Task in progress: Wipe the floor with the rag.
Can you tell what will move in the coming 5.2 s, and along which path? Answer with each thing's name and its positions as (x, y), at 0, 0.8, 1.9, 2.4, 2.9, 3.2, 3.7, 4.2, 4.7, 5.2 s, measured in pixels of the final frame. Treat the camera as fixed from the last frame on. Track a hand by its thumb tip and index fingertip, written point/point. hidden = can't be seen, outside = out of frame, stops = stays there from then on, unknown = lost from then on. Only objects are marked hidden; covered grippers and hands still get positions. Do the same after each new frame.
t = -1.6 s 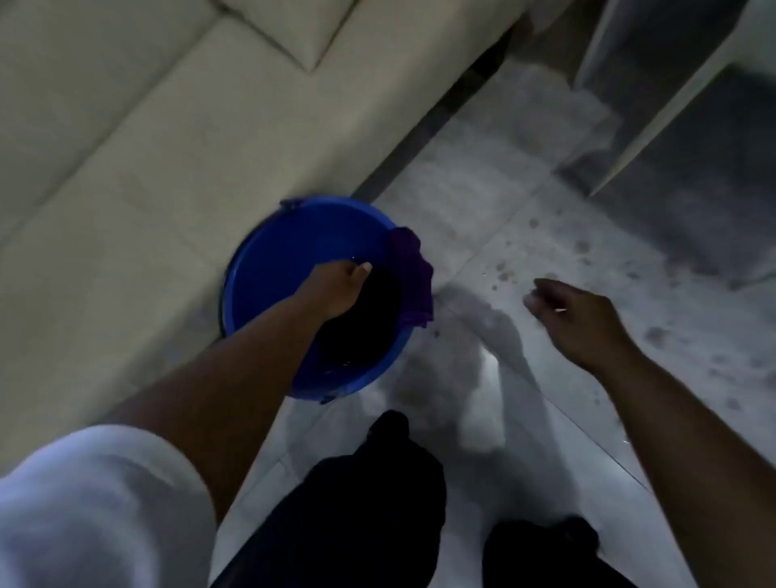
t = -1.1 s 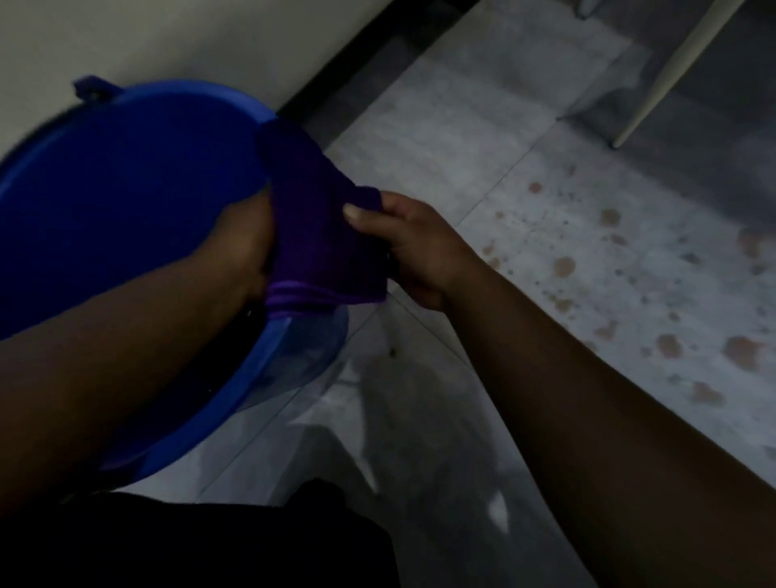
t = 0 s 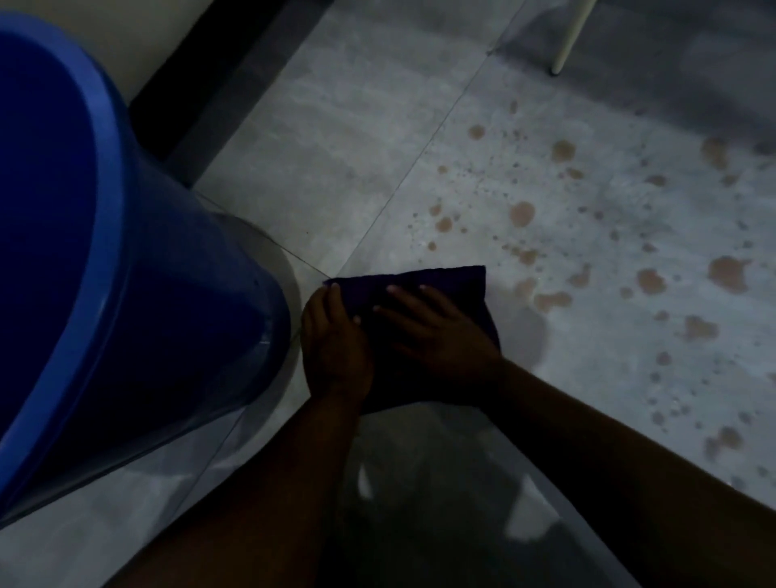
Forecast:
purple rag: (412, 333) (443, 273) (425, 104) (477, 70) (658, 111) (623, 200) (626, 171) (658, 278) (740, 334) outside
left hand: (351, 319)/(330, 283) (400, 255)/(368, 240) (425, 270)/(379, 250) (423, 274)/(379, 250) (427, 271)/(379, 249) (493, 251)/(458, 218) (536, 265)/(506, 224) (526, 258)/(509, 219) (541, 259)/(514, 222) (662, 324)/(646, 273)
right hand: (399, 354)/(384, 327) (410, 304)/(394, 258) (389, 117)/(391, 81) (434, 75)/(455, 40) (616, 108)/(638, 68) (599, 232)/(581, 185) (589, 196)/(580, 150) (615, 302)/(607, 250) (666, 344)/(674, 287) outside

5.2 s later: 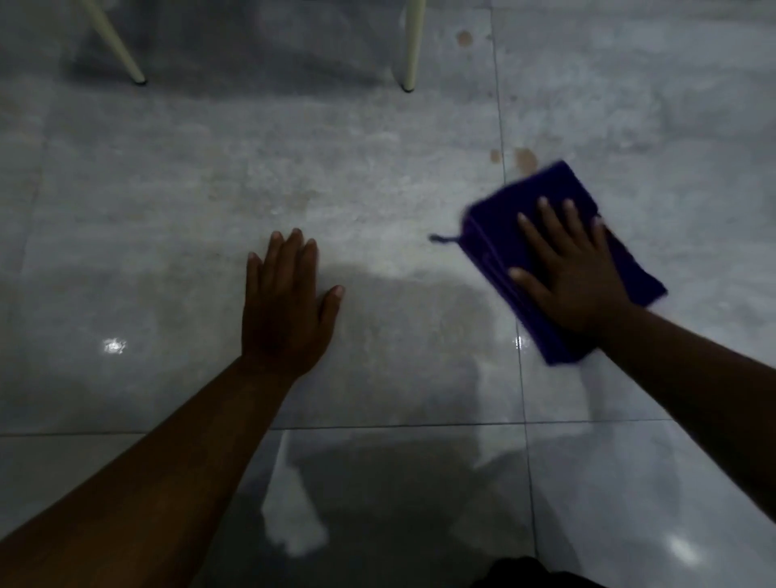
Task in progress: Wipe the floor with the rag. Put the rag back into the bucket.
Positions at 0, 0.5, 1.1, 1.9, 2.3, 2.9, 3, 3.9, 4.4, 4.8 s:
purple rag: (560, 261) (594, 215) (573, 116) (594, 97) (631, 254) (662, 374) (634, 321) (351, 385) (267, 283) (291, 370)
left hand: (335, 287)/(308, 246) (363, 227)/(336, 191) (379, 186)/(348, 151) (380, 185)/(347, 150) (378, 206)/(350, 171) (356, 325)/(331, 283) (357, 332)/(332, 288) (178, 351)/(150, 323) (150, 339)/(144, 321) (218, 350)/(201, 360)
right hand: (515, 266)/(525, 213) (552, 220)/(558, 173) (534, 113)/(539, 76) (547, 83)/(569, 53) (594, 263)/(596, 212) (616, 380)/(620, 322) (584, 320)/(599, 266) (336, 434)/(291, 397) (229, 325)/(206, 271) (331, 387)/(325, 317)

